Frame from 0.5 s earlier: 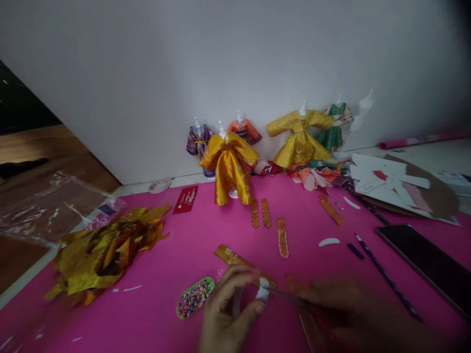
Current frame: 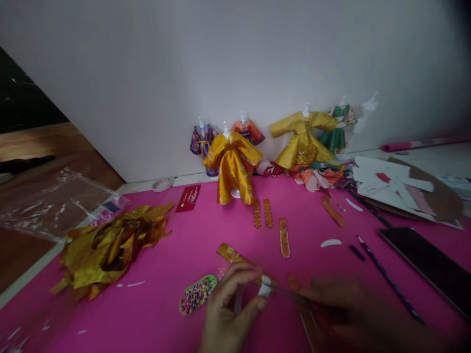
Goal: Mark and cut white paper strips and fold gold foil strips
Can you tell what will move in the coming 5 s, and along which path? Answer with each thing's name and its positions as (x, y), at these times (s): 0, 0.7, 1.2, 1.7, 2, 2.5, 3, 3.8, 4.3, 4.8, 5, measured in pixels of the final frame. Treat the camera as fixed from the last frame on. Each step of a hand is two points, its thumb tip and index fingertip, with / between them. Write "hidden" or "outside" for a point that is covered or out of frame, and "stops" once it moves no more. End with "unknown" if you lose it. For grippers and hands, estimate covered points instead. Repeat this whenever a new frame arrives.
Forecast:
red-handled scissors: (309, 304) (308, 303) (308, 294) (310, 285) (310, 292) (310, 301) (311, 303) (310, 303) (309, 301) (310, 289) (313, 267)
white tape roll: (252, 298) (252, 299) (250, 299) (258, 314) (254, 324) stops
left hand: (266, 299)/(264, 280) (267, 300)/(265, 278) (264, 294)/(264, 279) (279, 326)/(280, 307) (256, 286)/(263, 296) (264, 294)/(272, 296) (262, 295)/(267, 302) (262, 293)/(270, 306) (262, 293)/(271, 306) (257, 289)/(266, 301) (258, 288)/(262, 300)
right hand: (306, 323)/(288, 318) (314, 326)/(276, 289) (321, 303)/(287, 285) (328, 293)/(296, 277) (329, 299)/(294, 283) (327, 303)/(291, 288) (327, 307)/(291, 292) (326, 308)/(290, 293) (326, 305)/(290, 294) (326, 298)/(292, 281) (320, 278)/(300, 258)

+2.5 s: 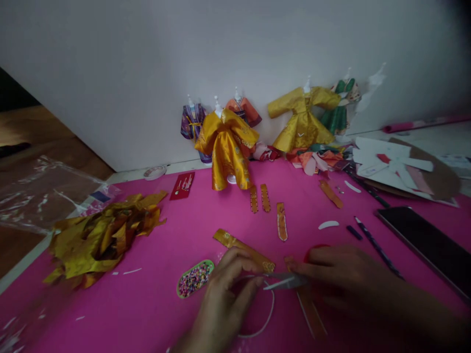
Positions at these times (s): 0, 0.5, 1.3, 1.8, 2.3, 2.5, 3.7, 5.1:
red-handled scissors: (306, 280) (307, 282) (306, 283) (305, 280) (306, 270) (310, 248) (315, 236) (327, 238)
left hand: (260, 276)/(268, 278) (258, 277)/(264, 284) (258, 276)/(266, 288) (258, 276)/(267, 288) (253, 272)/(262, 284) (254, 271)/(258, 282) (279, 304)/(268, 303) (286, 303)/(285, 312)
right hand: (322, 282)/(287, 270) (322, 285)/(287, 273) (321, 286)/(286, 274) (321, 283)/(286, 274) (321, 276)/(288, 263) (316, 258)/(297, 240) (322, 240)/(318, 234) (290, 306)/(296, 308)

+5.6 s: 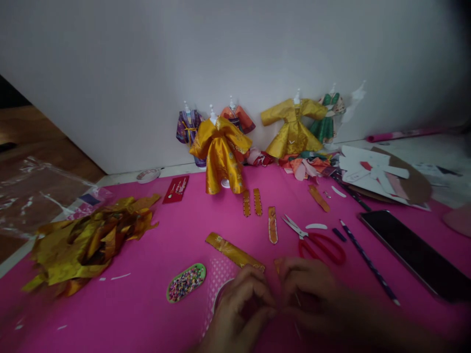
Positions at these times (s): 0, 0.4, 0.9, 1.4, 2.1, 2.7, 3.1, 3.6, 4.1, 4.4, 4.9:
left hand: (272, 309)/(274, 317) (270, 313)/(275, 307) (269, 306)/(279, 318) (266, 310)/(277, 322) (263, 301)/(272, 311) (274, 309)/(283, 302) (275, 313)/(285, 308) (271, 308)/(285, 299) (267, 309)/(287, 298) (258, 294)/(274, 287) (252, 297)/(268, 277)
right hand: (286, 304)/(290, 315) (290, 299)/(293, 315) (286, 302)/(289, 313) (287, 304)/(289, 318) (287, 295)/(282, 303) (284, 285)/(285, 291) (285, 290)/(289, 297) (288, 286)/(291, 298) (292, 290)/(290, 300) (288, 275)/(285, 284) (291, 257)/(278, 240)

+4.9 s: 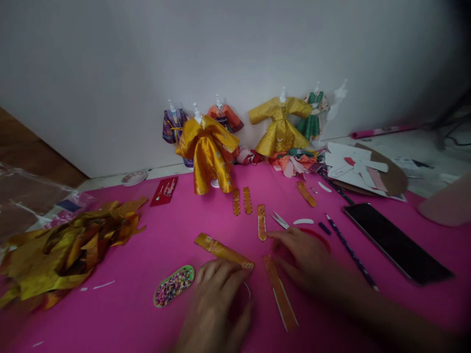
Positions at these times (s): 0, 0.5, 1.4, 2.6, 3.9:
long gold strip with white taped edges: (280, 293) (280, 293) (269, 302) (268, 317) (267, 317)
left hand: (241, 296)/(255, 275) (241, 290)/(257, 276) (277, 323)/(270, 317) (266, 311)/(269, 328) (267, 315)/(270, 326)
right hand: (279, 254)/(265, 238) (272, 256)/(258, 242) (274, 265)/(269, 237) (267, 303)/(274, 304) (268, 304)/(276, 306)

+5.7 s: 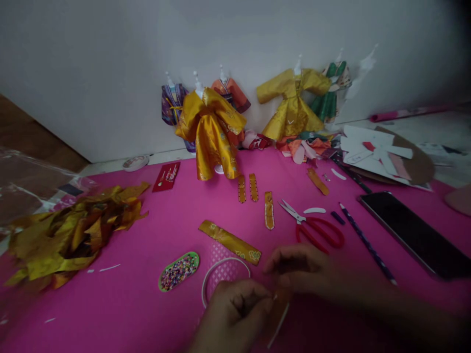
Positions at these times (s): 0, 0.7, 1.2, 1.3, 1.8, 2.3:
left hand: (272, 301)/(270, 319) (282, 305)/(272, 324) (278, 310)/(267, 328) (279, 309)/(267, 328) (279, 308)/(271, 328) (277, 302)/(274, 327)
right hand: (274, 285)/(265, 278) (280, 302)/(285, 297) (278, 301)/(283, 307) (278, 301)/(283, 307) (276, 304)/(284, 308) (280, 297)/(285, 291)

